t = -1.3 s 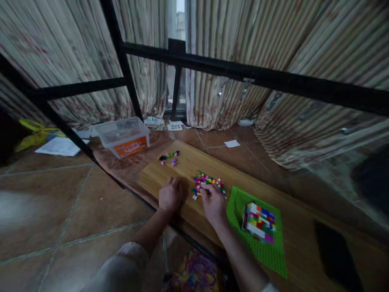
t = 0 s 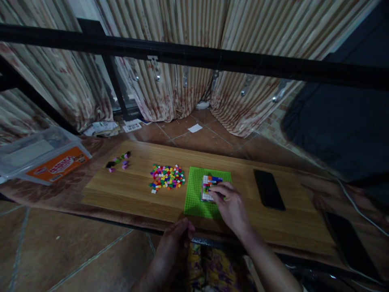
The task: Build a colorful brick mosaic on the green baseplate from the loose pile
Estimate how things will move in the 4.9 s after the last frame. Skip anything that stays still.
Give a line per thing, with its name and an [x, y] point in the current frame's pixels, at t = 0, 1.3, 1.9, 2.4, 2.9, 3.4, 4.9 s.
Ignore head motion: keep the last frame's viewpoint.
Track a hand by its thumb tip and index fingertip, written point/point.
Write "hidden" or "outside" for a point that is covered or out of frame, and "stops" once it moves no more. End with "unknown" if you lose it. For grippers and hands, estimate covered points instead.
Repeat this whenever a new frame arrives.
left hand: [188, 219]/[192, 230] [190, 224]/[192, 237] [189, 225]/[190, 240] [189, 226]/[191, 240] [188, 227]/[190, 240] [189, 226]/[190, 241] [194, 231]/[196, 244]
right hand: [213, 191]/[209, 191] [209, 197]/[207, 192] [210, 196]/[206, 191] [208, 198]/[207, 192] [210, 194]/[207, 190] [209, 194]/[206, 191] [210, 188]/[213, 178]

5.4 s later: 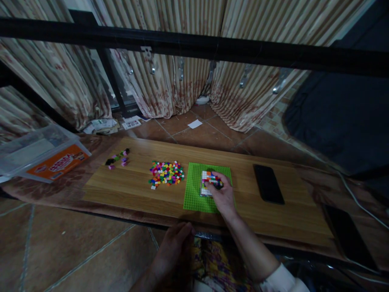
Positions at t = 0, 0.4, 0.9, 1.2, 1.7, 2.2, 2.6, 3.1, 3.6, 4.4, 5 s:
small white brick: hidden hidden hidden hidden hidden hidden hidden [152, 188] [152, 188] [163, 192] [168, 191]
small pink brick: hidden hidden hidden [209, 203] [208, 186] [206, 183] [207, 182] [216, 195] [171, 186] hidden hidden
left hand: [192, 223]/[193, 236] [195, 217]/[198, 229] [208, 207]/[211, 221] [206, 200]/[212, 213] [201, 184]/[203, 186] [202, 183]/[203, 186] [204, 182]/[203, 186] [172, 194]/[172, 194] [153, 192]/[152, 188] [164, 194]/[163, 192] [169, 194]/[168, 192]
right hand: [207, 183]/[212, 174] [213, 181]/[215, 173] [212, 212]/[206, 208] [215, 204]/[210, 203] [212, 186]/[208, 186] [210, 184]/[210, 182] [209, 185]/[211, 180] [219, 198]/[218, 196] [173, 189]/[171, 185] [212, 198]/[208, 193] [211, 188]/[208, 189]

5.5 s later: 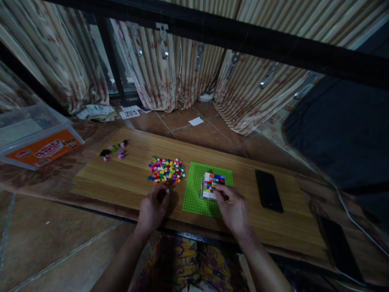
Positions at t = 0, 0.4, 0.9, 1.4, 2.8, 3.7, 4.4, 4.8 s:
small white brick: [167, 191] [168, 191] [168, 191] [175, 195] [188, 213] [167, 189] hidden hidden
left hand: [169, 194]/[167, 191] [169, 194]/[167, 191] [169, 195]/[167, 191] [177, 199]/[175, 195] [188, 211]/[183, 205] [169, 192]/[168, 189] stops
right hand: [217, 192]/[214, 188] [219, 189]/[223, 181] [215, 186]/[222, 176] [221, 191]/[223, 182] [241, 215]/[237, 206] [225, 193]/[218, 193] [220, 190]/[213, 188] [225, 190]/[223, 186]

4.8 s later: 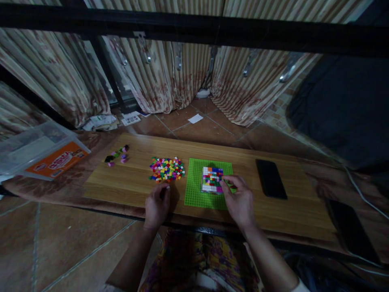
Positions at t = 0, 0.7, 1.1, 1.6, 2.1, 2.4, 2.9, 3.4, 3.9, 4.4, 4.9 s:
small white brick: hidden hidden hidden [193, 210] [214, 209] [216, 212] [231, 197] [219, 179] [214, 175] hidden hidden
left hand: [169, 190]/[169, 187] [169, 190]/[169, 187] [170, 189]/[169, 187] [193, 208]/[193, 204] [214, 213]/[215, 207] [217, 215]/[215, 212] [212, 212]/[209, 209] [201, 209]/[199, 206] [197, 209]/[196, 207] stops
right hand: [222, 182]/[221, 178] [216, 180]/[221, 172] [214, 179]/[220, 171] [222, 203]/[218, 195] [218, 216]/[214, 208] [218, 218]/[214, 212] [234, 199]/[227, 193] [224, 183]/[216, 180] [219, 183]/[210, 176] [222, 180]/[225, 173] [217, 180]/[220, 173]

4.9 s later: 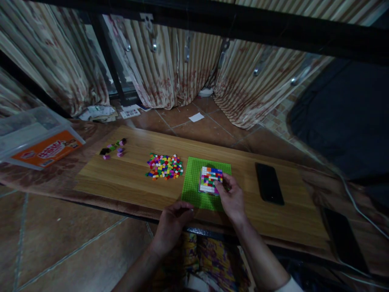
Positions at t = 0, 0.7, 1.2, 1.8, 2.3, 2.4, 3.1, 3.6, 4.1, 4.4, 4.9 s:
small white brick: hidden hidden hidden hidden hidden hidden hidden [218, 182] [219, 182] [222, 197] [218, 205]
left hand: [195, 212]/[194, 210] [218, 188]/[222, 190] [219, 185]/[223, 188] [218, 185]/[223, 185] [213, 188]/[222, 190] [213, 188]/[223, 190] [215, 183]/[221, 182] [214, 183]/[219, 181] [213, 184]/[220, 181] [221, 191]/[224, 201] [219, 203]/[216, 214]
right hand: [216, 181]/[220, 174] [237, 189]/[234, 183] [234, 192]/[233, 185] [234, 192]/[231, 186] [233, 192]/[231, 187] [234, 192]/[231, 187] [222, 186]/[219, 181] [221, 186]/[218, 184] [221, 185]/[219, 184] [226, 202]/[224, 197] [221, 213]/[217, 208]

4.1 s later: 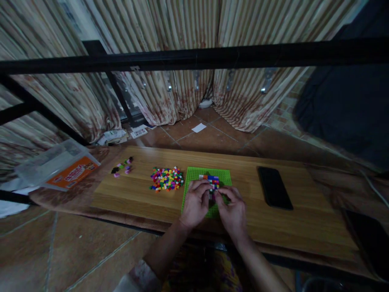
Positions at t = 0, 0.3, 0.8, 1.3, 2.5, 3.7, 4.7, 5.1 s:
small white brick: [215, 190] [217, 204] [213, 213] [218, 203] [215, 190] hidden hidden hidden
left hand: [209, 192]/[216, 189] [212, 198]/[218, 209] [213, 211]/[212, 222] [212, 206]/[216, 210] [208, 206]/[213, 192] [208, 202]/[213, 189] [200, 209]/[207, 192] [153, 212]/[155, 199]
right hand: [218, 193]/[216, 192] [220, 209]/[218, 204] [217, 221]/[212, 216] [220, 208]/[214, 202] [218, 194]/[217, 190] [219, 193]/[215, 191] [228, 204]/[224, 201] [175, 209]/[170, 206]

